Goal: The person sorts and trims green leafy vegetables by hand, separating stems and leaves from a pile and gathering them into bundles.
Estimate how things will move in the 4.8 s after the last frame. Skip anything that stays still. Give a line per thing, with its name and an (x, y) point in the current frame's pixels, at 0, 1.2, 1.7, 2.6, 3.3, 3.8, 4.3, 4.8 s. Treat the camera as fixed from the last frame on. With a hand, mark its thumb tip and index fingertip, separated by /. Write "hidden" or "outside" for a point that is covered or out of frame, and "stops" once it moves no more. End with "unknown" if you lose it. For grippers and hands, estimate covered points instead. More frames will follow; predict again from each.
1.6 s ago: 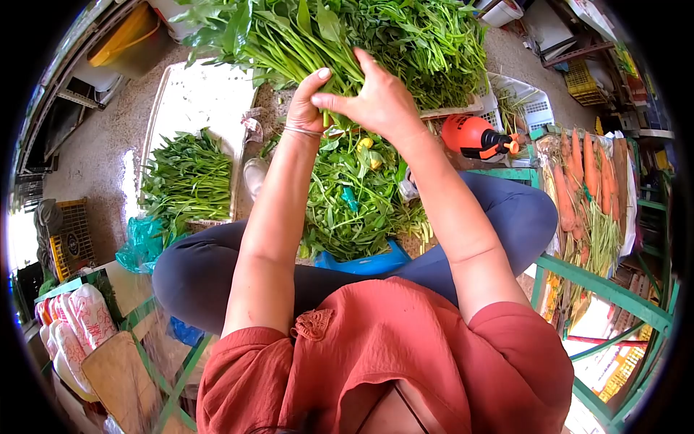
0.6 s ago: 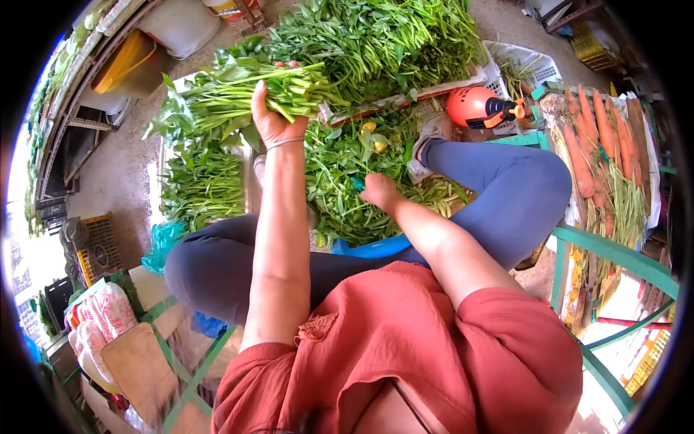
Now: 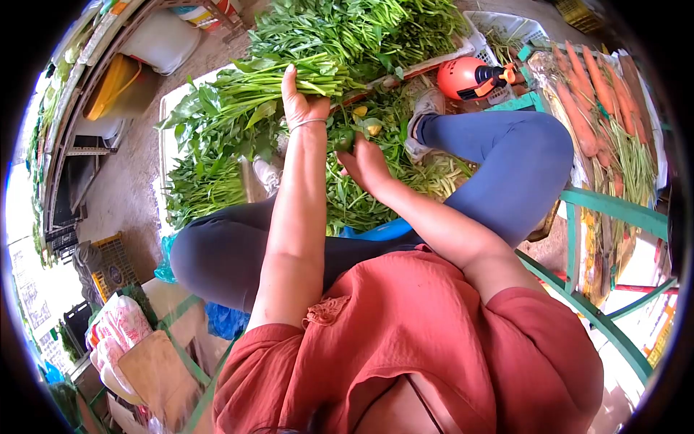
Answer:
large bunch of water spinach: (266, 89) (270, 84) (267, 74) (235, 86) (223, 92) (158, 95) (141, 131) (180, 151)
small teal-handled knife: hidden (349, 106) (356, 107) (373, 193) stops
left hand: (288, 66)/(298, 59) (309, 70)/(319, 55) (319, 79)/(325, 56) (311, 74)/(314, 70) (304, 72)/(303, 69) (206, 70)/(231, 64) (150, 134)/(160, 138) (199, 150)/(209, 154)
right hand: (340, 152)/(348, 145) (346, 117)/(359, 112) (350, 118)/(362, 115) (365, 137)/(384, 137) (331, 115)/(365, 111) (210, 108)/(220, 89) (168, 154)/(159, 126) (221, 156)/(217, 126)

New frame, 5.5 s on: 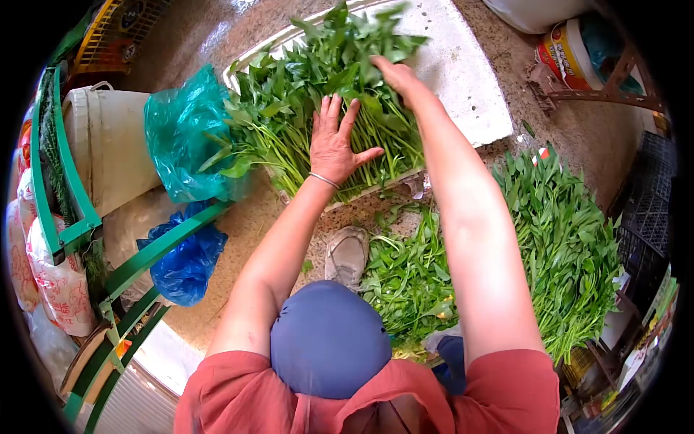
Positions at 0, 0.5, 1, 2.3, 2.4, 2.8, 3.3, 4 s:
large bunch of water spinach: (363, 92) (368, 95) (372, 104) hidden hidden (381, 103) stops
left hand: (380, 151)/(356, 100) (383, 144)/(352, 106) (413, 108)/(411, 80) (489, 389)/(523, 369) (478, 429)/(515, 408) (432, 362)/(463, 345) (411, 370)/(443, 347) (415, 377)/(446, 354)
right hand: (369, 57)/(387, 67) (400, 55)/(402, 60) (407, 128)/(418, 123) (425, 341)/(432, 328) (429, 340)/(434, 331) (451, 351)/(455, 345) (444, 340)/(448, 338) (444, 343)/(446, 340)

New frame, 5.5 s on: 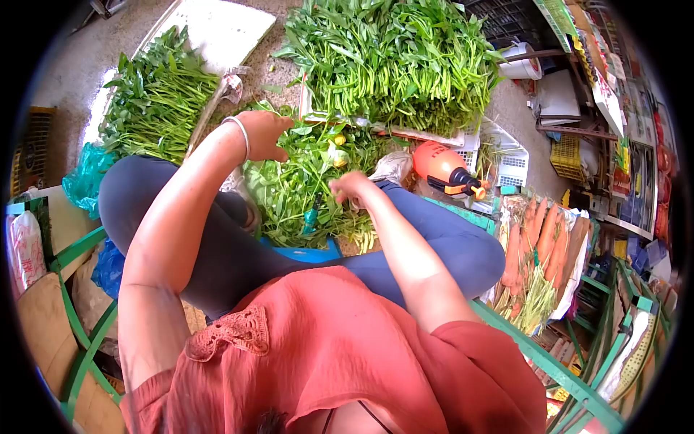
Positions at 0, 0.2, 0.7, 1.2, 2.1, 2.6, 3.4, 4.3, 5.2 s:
smaller bunch of water spinach: hidden hidden hidden hidden hidden (341, 57) (330, 56) (313, 50) (319, 55)
left hand: (281, 157)/(289, 122) (284, 158)/(291, 124) (346, 95)/(347, 90) (350, 75)/(348, 75) (347, 80)/(338, 78) (343, 69)/(342, 74) (340, 76)/(333, 81) (320, 67)/(321, 71) (338, 68)/(346, 69)
right hand: (333, 189)/(336, 194) (341, 161)/(343, 167) (382, 101)/(381, 105) (375, 77)/(376, 81) (357, 89)/(359, 93) (355, 79)/(356, 77) (332, 91)/(337, 89) (347, 67)/(348, 69) (365, 54)/(368, 54)

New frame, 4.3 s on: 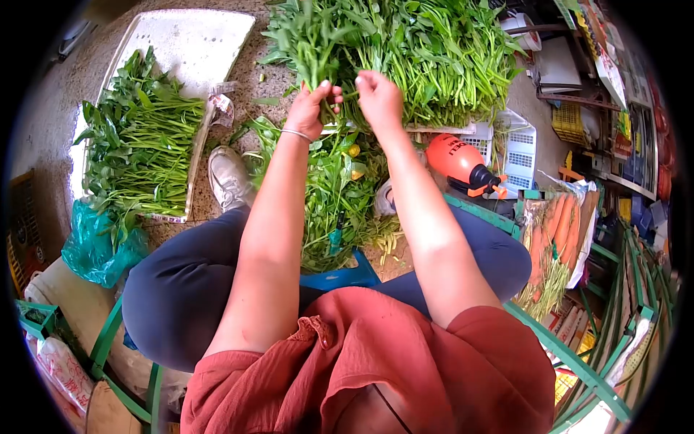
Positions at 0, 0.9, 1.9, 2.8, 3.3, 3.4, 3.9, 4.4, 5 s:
smaller bunch of water spinach: (314, 60) (323, 66) (307, 62) (323, 69) (331, 68) (330, 70) (322, 69) (332, 68) (340, 59)
left hand: (327, 80)/(329, 84) (351, 81)/(358, 79) (329, 76)/(336, 71) (351, 93)/(353, 88) (359, 95)/(357, 91) (360, 102)/(358, 98) (339, 95)/(346, 99) (366, 93)/(362, 96) (355, 105)/(367, 94)
right hand: (359, 77)/(360, 78) (385, 65)/(386, 63) (369, 98)/(373, 99) (410, 115)/(404, 114) (360, 114)/(365, 112) (353, 120)/(359, 118) (399, 85)/(403, 86) (360, 120)/(361, 120) (396, 81)/(412, 80)

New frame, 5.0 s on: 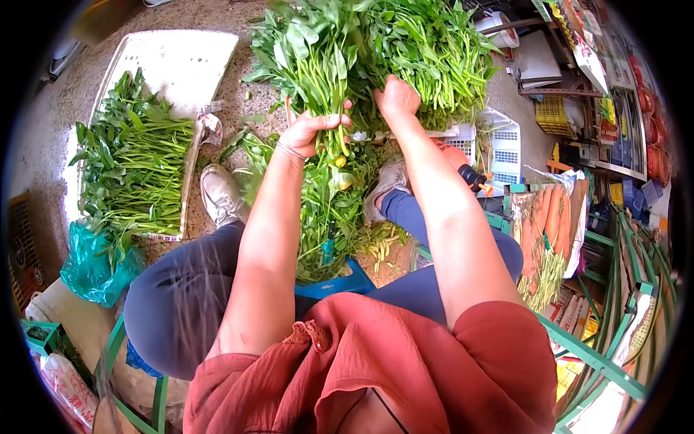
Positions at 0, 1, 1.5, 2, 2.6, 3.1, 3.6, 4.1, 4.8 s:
smaller bunch of water spinach: (320, 74) (309, 82) (316, 83) (315, 74) (270, 84) (271, 90) (284, 92) (261, 95) (276, 90)
left hand: (336, 117)/(347, 105) (335, 111)/(343, 100) (343, 106)/(353, 99) (348, 114)/(346, 93) (304, 92)/(304, 91) (303, 99)/(308, 96) (314, 106)/(320, 100) (291, 101)/(296, 96) (299, 99)/(309, 94)
right hand: (376, 90)/(391, 89) (350, 111)/(342, 115) (358, 81)/(359, 85) (333, 93)/(342, 80) (350, 165)/(353, 167) (363, 95)/(361, 93) (359, 86)/(362, 78) (336, 67)/(328, 42) (347, 83)/(337, 91)

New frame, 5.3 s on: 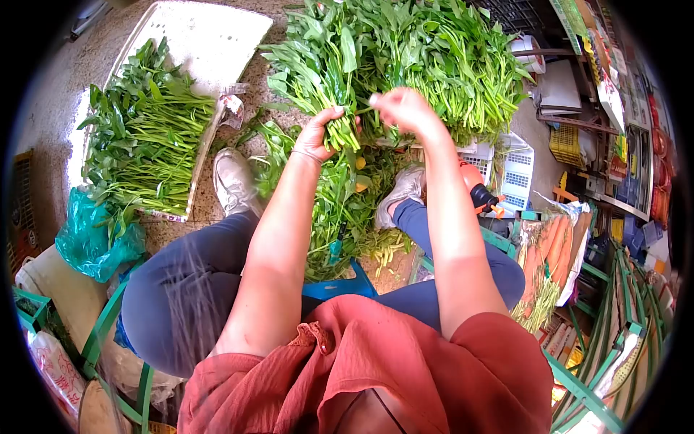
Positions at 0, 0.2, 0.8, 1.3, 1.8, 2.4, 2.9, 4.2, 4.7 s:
smaller bunch of water spinach: (320, 87) (321, 82) (295, 85) (302, 90) (280, 72) (296, 92) (277, 89) (280, 90) (289, 86)
left hand: (341, 110)/(350, 109) (341, 110)/(351, 109) (296, 115)/(311, 108) (316, 114)/(329, 105) (282, 105)/(292, 83) (312, 113)/(323, 102) (290, 110)/(302, 92) (300, 101)/(308, 87) (309, 100)/(318, 84)
right hand: (370, 103)/(379, 109) (351, 23)/(350, 21) (419, 10)/(422, 14) (352, 77)/(352, 79) (372, 46)/(376, 55) (310, 75)/(313, 80) (333, 67)/(348, 69) (352, 71)/(369, 67) (349, 71)/(359, 75)

